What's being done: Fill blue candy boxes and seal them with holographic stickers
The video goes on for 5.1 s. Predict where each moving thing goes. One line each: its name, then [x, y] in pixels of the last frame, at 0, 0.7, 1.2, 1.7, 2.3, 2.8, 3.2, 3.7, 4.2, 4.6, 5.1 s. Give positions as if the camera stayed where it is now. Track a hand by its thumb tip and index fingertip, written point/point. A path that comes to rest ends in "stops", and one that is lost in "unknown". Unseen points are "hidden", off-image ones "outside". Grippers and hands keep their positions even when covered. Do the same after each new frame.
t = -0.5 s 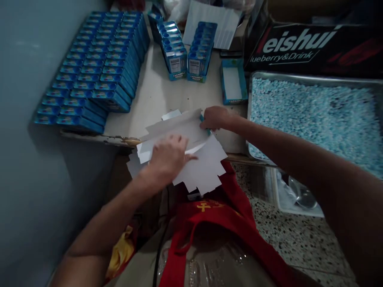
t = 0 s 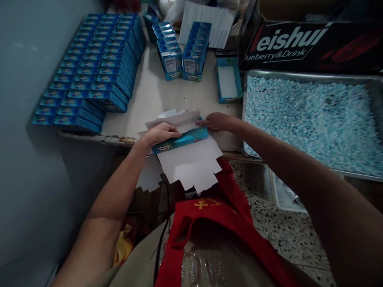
blue and white cardboard tray blank: [177, 132] [173, 136] [175, 136] [177, 134] [182, 125] [182, 131] [181, 133] [183, 136] [182, 137] [184, 137] [186, 146]
left hand: [183, 136]/[178, 140] [182, 147]/[175, 144] [176, 151]/[170, 151] [166, 147]/[172, 148] [174, 121]/[175, 115] [176, 129]/[172, 130] [178, 143]/[171, 142] [181, 147]/[175, 147] [179, 148]/[178, 148] [179, 149]/[179, 150] [192, 132]/[182, 134]

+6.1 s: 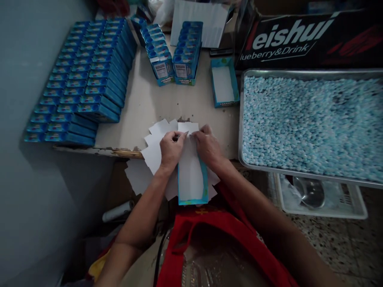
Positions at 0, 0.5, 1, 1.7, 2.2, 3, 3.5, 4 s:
blue and white cardboard tray blank: [192, 167] [193, 157] [194, 159] [187, 160] [180, 160] [220, 89] stops
blue and white cardboard tray blank: hidden hidden hidden hidden hidden [184, 163] [183, 158] [176, 145]
left hand: [186, 134]/[185, 138] [181, 125]/[178, 128] [176, 132]/[176, 134] [175, 131]/[176, 129] [178, 133]/[178, 132] [165, 143]/[156, 134] [168, 132]/[154, 121] [152, 114]/[150, 109]
right hand: [198, 137]/[192, 138] [192, 124]/[192, 118] [186, 128]/[188, 129] [188, 132]/[186, 132] [178, 131]/[180, 132] [173, 146]/[171, 124] [180, 116]/[179, 116] [184, 97]/[187, 91]

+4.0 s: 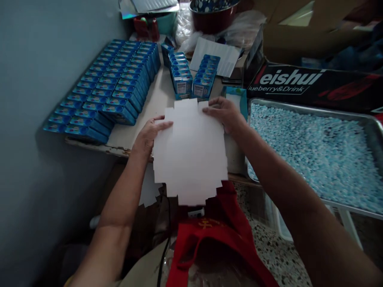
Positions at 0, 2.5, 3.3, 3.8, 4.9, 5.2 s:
blue and white cardboard tray blank: [190, 151] [188, 173] [184, 149] [181, 148] [188, 152] [190, 150]
left hand: [172, 121]/[168, 117] [177, 142]/[172, 130] [187, 153]/[181, 158] [187, 163]/[183, 160] [178, 138]/[190, 138] [182, 155]/[180, 158]

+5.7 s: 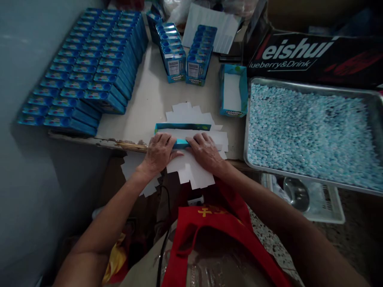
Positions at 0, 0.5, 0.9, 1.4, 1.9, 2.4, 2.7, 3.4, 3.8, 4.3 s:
blue and white cardboard tray blank: [187, 137] [190, 137] [184, 145] [197, 152] [199, 156] [197, 161] [194, 171] [200, 157] [200, 153] [210, 153]
left hand: [183, 148]/[177, 144] [182, 147]/[175, 148] [186, 157]/[182, 158] [188, 131]/[190, 124] [185, 134]/[187, 122] [183, 133]/[186, 123] [186, 134]/[190, 128] [188, 124]/[185, 120] [179, 123]/[183, 127] [186, 127]/[192, 124]
right hand: [188, 148]/[189, 142] [192, 148]/[197, 147] [199, 149]/[194, 152] [203, 146]/[206, 147] [208, 139]/[209, 131] [210, 137]/[210, 129] [203, 141]/[198, 136] [201, 127]/[195, 128] [201, 125]/[200, 117] [206, 130]/[199, 110]

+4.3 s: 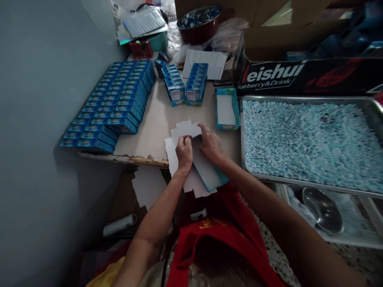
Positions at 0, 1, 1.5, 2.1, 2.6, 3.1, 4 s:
blue and white cardboard tray blank: [206, 162] [203, 168] [183, 149] [182, 148] [183, 150] [229, 85] [229, 89]
blue and white cardboard tray blank: [201, 171] [201, 171] [201, 171] [201, 171] [201, 171] [193, 157] [193, 160]
left hand: [187, 141]/[192, 138] [189, 145]/[190, 144] [197, 150]/[194, 146] [192, 157]/[187, 155] [189, 158]/[184, 156] [184, 141]/[176, 127] [170, 134]/[164, 134]
right hand: [205, 143]/[197, 126] [198, 143]/[197, 141] [206, 142]/[205, 139] [191, 155]/[194, 155] [194, 157]/[195, 158] [207, 110]/[208, 98] [196, 124]/[196, 116]

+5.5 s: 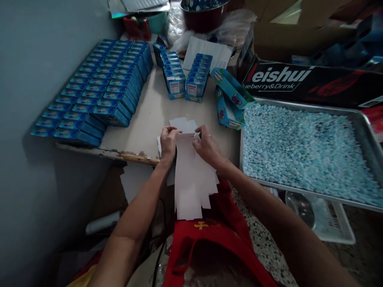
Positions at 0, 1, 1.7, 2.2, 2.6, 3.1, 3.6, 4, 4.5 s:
blue and white cardboard tray blank: [191, 171] [185, 181] [178, 152] [178, 152] [177, 152] [180, 156] [188, 171] [182, 152] [181, 154]
left hand: [178, 131]/[175, 131] [175, 144]/[178, 136] [188, 160]/[181, 165] [189, 150]/[184, 153] [185, 167]/[178, 163] [180, 172]/[178, 169] [174, 155]/[176, 160] [175, 164]/[173, 162] [177, 152]/[174, 155]
right hand: [197, 140]/[194, 133] [184, 145]/[183, 147] [202, 149]/[204, 143] [194, 158]/[195, 154] [190, 162]/[194, 159] [194, 169]/[196, 166] [210, 151]/[200, 153] [200, 156]/[194, 156] [184, 165]/[187, 155]

